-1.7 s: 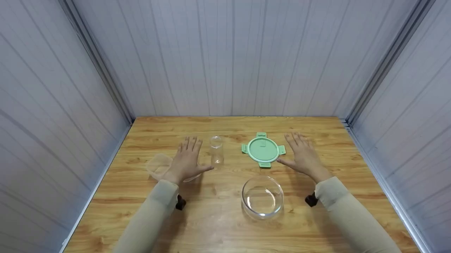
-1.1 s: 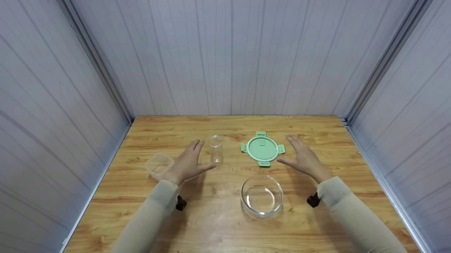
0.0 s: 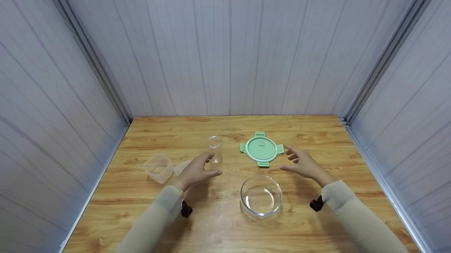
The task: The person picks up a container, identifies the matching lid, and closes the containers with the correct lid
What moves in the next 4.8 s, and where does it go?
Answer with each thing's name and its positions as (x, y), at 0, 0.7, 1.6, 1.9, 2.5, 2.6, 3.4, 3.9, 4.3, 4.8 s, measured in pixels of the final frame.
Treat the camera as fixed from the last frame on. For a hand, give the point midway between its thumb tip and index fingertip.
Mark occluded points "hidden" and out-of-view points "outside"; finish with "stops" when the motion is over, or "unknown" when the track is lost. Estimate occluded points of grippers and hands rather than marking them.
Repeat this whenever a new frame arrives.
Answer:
round clear glass bowl: (261, 197) (261, 197) (261, 197) (261, 197) (261, 197) (261, 197) (261, 197) (261, 197) (258, 195) (251, 194)
left hand: (217, 161) (227, 166) (235, 174) (238, 176) (241, 182) (242, 183) (245, 186) (244, 187) (241, 186) (235, 184)
right hand: (279, 154) (277, 162) (276, 171) (275, 173) (272, 181) (271, 182) (271, 187) (272, 187) (270, 185) (262, 184)

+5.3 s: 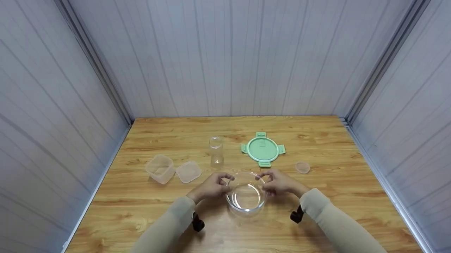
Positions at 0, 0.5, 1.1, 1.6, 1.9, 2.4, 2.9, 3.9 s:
right hand: (257, 183) (255, 182) (254, 182) (253, 183) (254, 183) (254, 183) (255, 174) (259, 155)

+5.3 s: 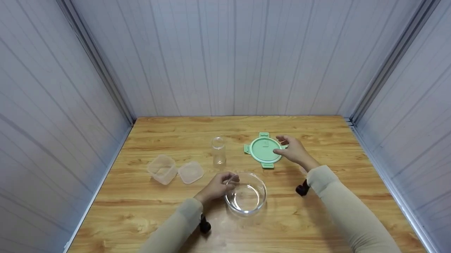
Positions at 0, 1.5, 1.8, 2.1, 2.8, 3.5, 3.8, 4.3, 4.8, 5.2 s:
right hand: (272, 142) (279, 146) (279, 146) (280, 147) (279, 147) stops

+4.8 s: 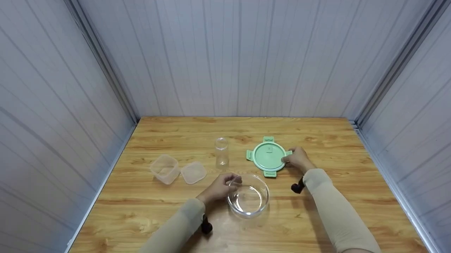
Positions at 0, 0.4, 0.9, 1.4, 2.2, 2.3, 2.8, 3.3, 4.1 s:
green round lid with four tabs: (269, 157) (270, 156) (269, 155) (270, 156) (269, 157) (269, 157) (269, 155) (268, 150) (266, 148)
left hand: (237, 183) (237, 183) (237, 183) (237, 184) (238, 182) (238, 182) (237, 175) (237, 166) (238, 155)
right hand: (283, 153) (282, 152) (281, 151) (281, 151) (281, 151) (281, 151) (280, 149) (281, 146) (279, 144)

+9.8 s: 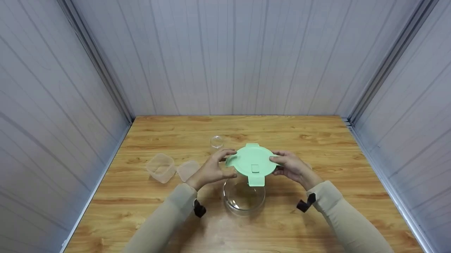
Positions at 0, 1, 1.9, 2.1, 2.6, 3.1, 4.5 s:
green round lid with four tabs: (254, 162) (251, 167) (249, 173) (248, 176) (247, 183) (245, 188) (245, 190)
left hand: (235, 163) (231, 158) (231, 164) (230, 167) (228, 174) (228, 180) (226, 182)
right hand: (266, 155) (262, 160) (260, 164) (260, 167) (259, 175) (258, 181) (258, 184)

